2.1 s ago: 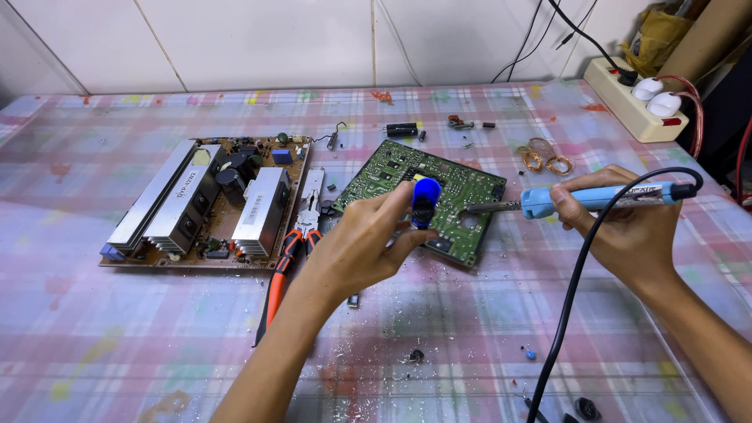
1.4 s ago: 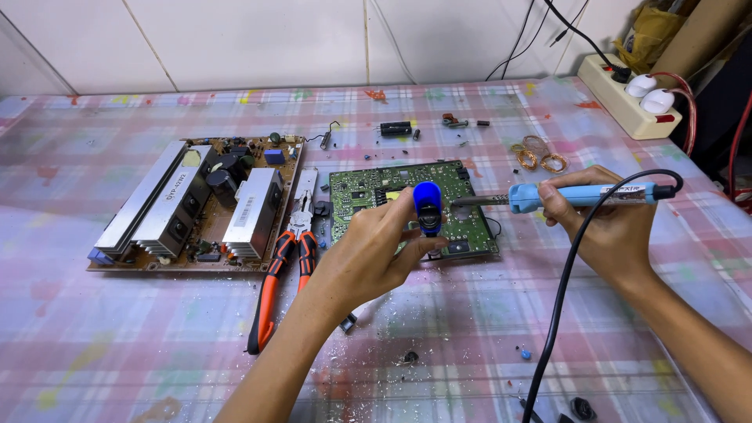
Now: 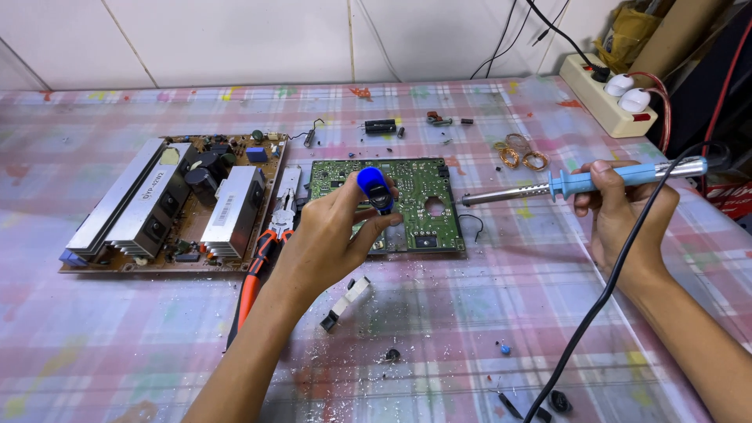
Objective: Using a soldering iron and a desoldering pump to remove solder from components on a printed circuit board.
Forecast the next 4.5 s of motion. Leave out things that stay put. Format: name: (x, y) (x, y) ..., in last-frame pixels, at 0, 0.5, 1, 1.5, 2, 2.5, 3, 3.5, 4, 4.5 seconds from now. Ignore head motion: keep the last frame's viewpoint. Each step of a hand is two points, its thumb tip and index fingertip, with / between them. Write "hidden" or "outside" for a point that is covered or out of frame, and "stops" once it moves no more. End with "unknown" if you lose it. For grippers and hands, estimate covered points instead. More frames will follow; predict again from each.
light blue soldering iron: (578, 183) (566, 192) (563, 192) (555, 191) (551, 193) (560, 188) (559, 189) stops
blue and silver desoldering pump: (380, 195) (397, 206) (395, 207) (397, 195) (413, 168) (427, 181) stops
left hand: (396, 219)/(386, 190) (416, 226)/(411, 201) (417, 228)/(409, 202) (417, 213)/(404, 184) (437, 181)/(420, 157) (447, 202)/(428, 190) (447, 202)/(427, 183) stops
right hand: (595, 163)/(594, 178) (583, 169)/(578, 186) (580, 168)/(572, 186) (568, 169)/(561, 184) (562, 172)/(557, 181) (575, 165)/(570, 180) (572, 166)/(570, 180) stops

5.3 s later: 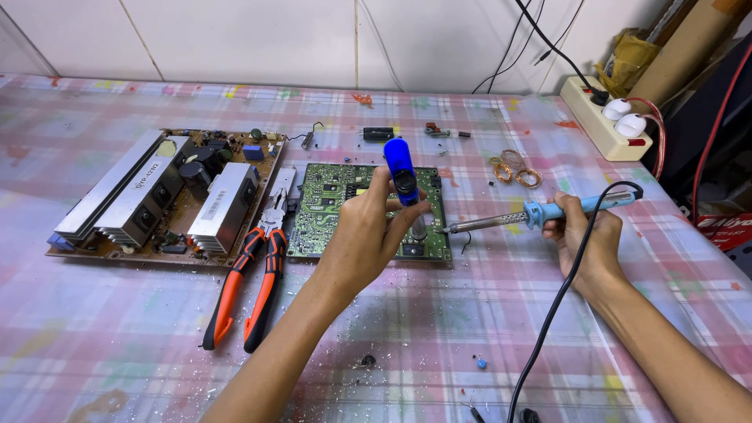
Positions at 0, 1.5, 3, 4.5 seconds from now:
left hand: (425, 208)/(408, 186) (429, 214)/(416, 190) (410, 203)/(400, 188) (414, 205)/(398, 189)

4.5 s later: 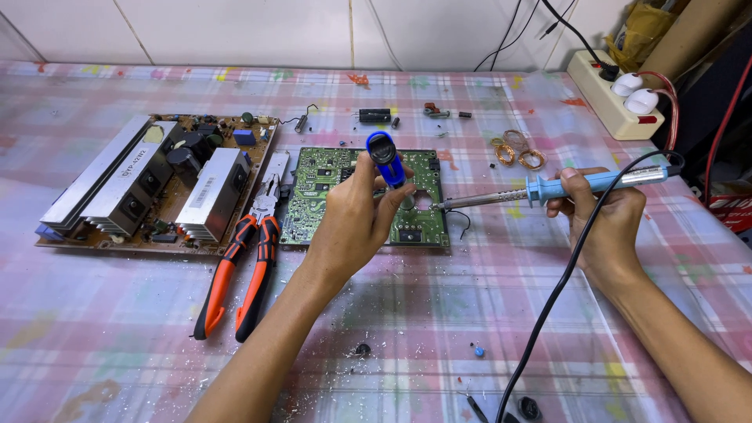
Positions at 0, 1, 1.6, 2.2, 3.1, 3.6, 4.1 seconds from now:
blue and silver desoldering pump: (390, 168) (365, 160) (356, 158) (351, 156) (309, 140) (340, 148) (330, 212)
left hand: (409, 189)/(391, 172) (385, 170)/(367, 155) (377, 164)/(357, 158) (373, 163)/(353, 152) (336, 141)/(309, 127) (358, 163)/(349, 134) (317, 209)/(343, 206)
right hand: (566, 169)/(563, 184) (558, 184)/(561, 184) (560, 178)/(562, 185) stops

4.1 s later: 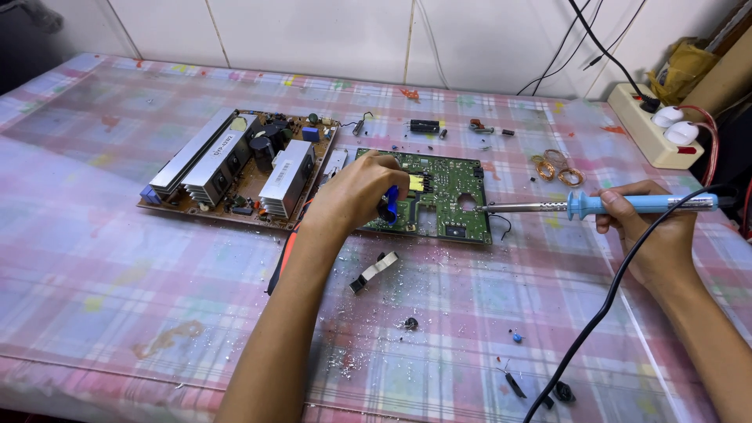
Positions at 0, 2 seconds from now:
light blue soldering iron: (593, 206) (167, 165)
left hand: (374, 200)/(399, 199) (265, 403)/(243, 404)
right hand: (605, 192)/(607, 200) (168, 181)/(157, 167)

